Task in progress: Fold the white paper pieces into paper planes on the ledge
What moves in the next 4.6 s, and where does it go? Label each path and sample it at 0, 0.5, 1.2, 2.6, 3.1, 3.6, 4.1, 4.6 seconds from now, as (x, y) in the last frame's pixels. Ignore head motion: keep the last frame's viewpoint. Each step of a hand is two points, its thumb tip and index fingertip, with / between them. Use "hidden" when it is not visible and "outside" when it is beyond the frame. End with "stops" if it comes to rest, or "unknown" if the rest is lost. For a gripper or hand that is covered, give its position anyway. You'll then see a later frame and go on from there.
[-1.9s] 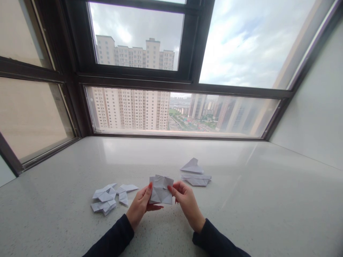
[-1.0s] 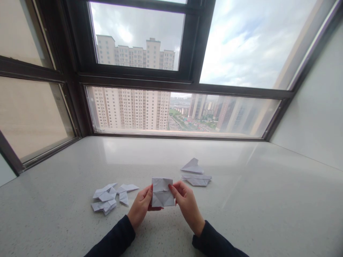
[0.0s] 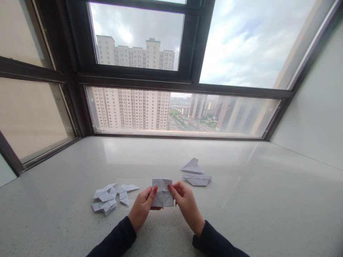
square folded white paper stack: (163, 193) (163, 193) (163, 191) (156, 206) (176, 210) (205, 203) (207, 201) (207, 201)
V-shaped folded white paper: (126, 191) (126, 191) (126, 191) (126, 191) (126, 191) (126, 191) (126, 191) (136, 192)
left hand: (159, 189)/(164, 191) (159, 189)/(164, 191) (159, 189)/(164, 191) (159, 190)/(163, 185) (151, 185)/(154, 181) (145, 179)/(148, 174) (130, 178)/(135, 172) (132, 202)/(140, 182)
right hand: (169, 187)/(171, 193) (170, 186)/(170, 192) (170, 186)/(169, 191) (162, 196)/(164, 202) (183, 201)/(186, 208) (211, 195)/(212, 201) (211, 190)/(205, 185) (159, 210)/(149, 194)

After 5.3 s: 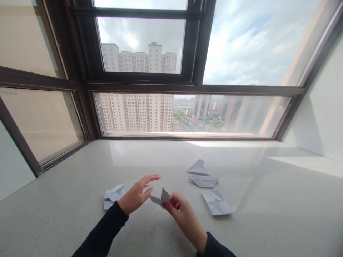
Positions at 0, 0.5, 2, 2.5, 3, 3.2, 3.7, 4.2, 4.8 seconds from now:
V-shaped folded white paper: (161, 199) (162, 196) (171, 188) (169, 191) (167, 193) stops
V-shaped folded white paper: (114, 193) (124, 184) (161, 188) (160, 186) hidden hidden hidden hidden hidden
left hand: (152, 192)/(162, 179) (119, 190)/(125, 185) (166, 192)/(168, 192) (163, 189)/(168, 193) (167, 194)/(171, 194) (167, 195)/(170, 193) (168, 194)/(170, 192) (167, 195)/(169, 189) (167, 197)/(168, 196)
right hand: (162, 202)/(169, 210) (165, 199)/(170, 207) (172, 192)/(171, 198) (168, 195)/(173, 201) (168, 196)/(173, 201) (168, 196)/(172, 201) (169, 196)/(173, 200) (168, 195)/(170, 196) (168, 197)/(168, 197)

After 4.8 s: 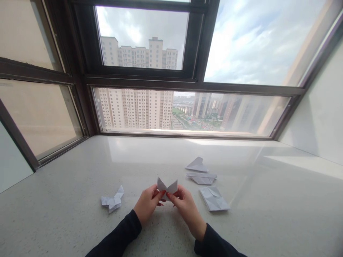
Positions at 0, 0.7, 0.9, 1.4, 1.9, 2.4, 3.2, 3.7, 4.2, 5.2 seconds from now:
V-shaped folded white paper: (167, 190) (170, 186) (170, 185) (170, 185) (170, 186) (170, 185) (169, 185) (161, 195) stops
V-shaped folded white paper: (113, 201) (104, 200) (137, 172) (161, 184) hidden hidden hidden hidden hidden hidden
left hand: (166, 192)/(167, 192) (120, 195)/(125, 200) (132, 182)/(136, 174) (164, 188)/(162, 179) (166, 191)/(165, 186) (167, 191)/(167, 184) (167, 191)/(167, 187) (167, 191)/(173, 187) (165, 187)/(173, 185) (162, 190)/(167, 196)
right hand: (167, 193)/(168, 193) (171, 190)/(172, 191) (172, 189)/(173, 190) (171, 189)/(172, 189) (170, 190)/(172, 191) (170, 190)/(171, 191) (169, 190)/(171, 191) (163, 201)/(160, 195) (161, 201)/(159, 203) (164, 202)/(162, 209)

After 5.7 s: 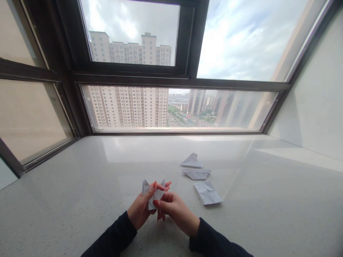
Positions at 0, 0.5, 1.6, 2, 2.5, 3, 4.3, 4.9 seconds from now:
V-shaped folded white paper: (154, 196) (154, 197) (153, 195) (153, 195) (153, 195) (154, 194) (221, 224) (221, 218)
left hand: (155, 184)/(163, 192) (157, 184)/(161, 194) (161, 191)/(164, 189) (161, 191)/(164, 187) (161, 191)/(164, 188) (154, 187)/(157, 174) (155, 190)/(163, 185) (156, 191)/(163, 186)
right hand: (155, 202)/(155, 211) (154, 203)/(155, 212) (155, 201)/(154, 208) (155, 200)/(154, 203) (155, 201)/(155, 204) (155, 201)/(157, 206) (231, 230)/(234, 227) (204, 223)/(204, 216)

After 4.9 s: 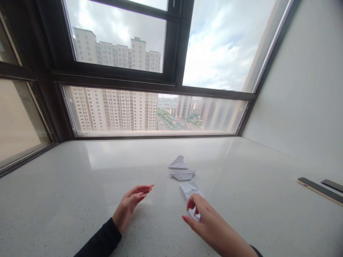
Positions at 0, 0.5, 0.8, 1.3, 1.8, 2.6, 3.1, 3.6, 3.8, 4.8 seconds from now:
left hand: (143, 194)/(150, 189) (150, 201)/(157, 198) (150, 201)/(156, 197) (149, 203)/(155, 199) stops
right hand: (188, 220)/(188, 214) (135, 217)/(128, 204) (135, 214)/(130, 201) stops

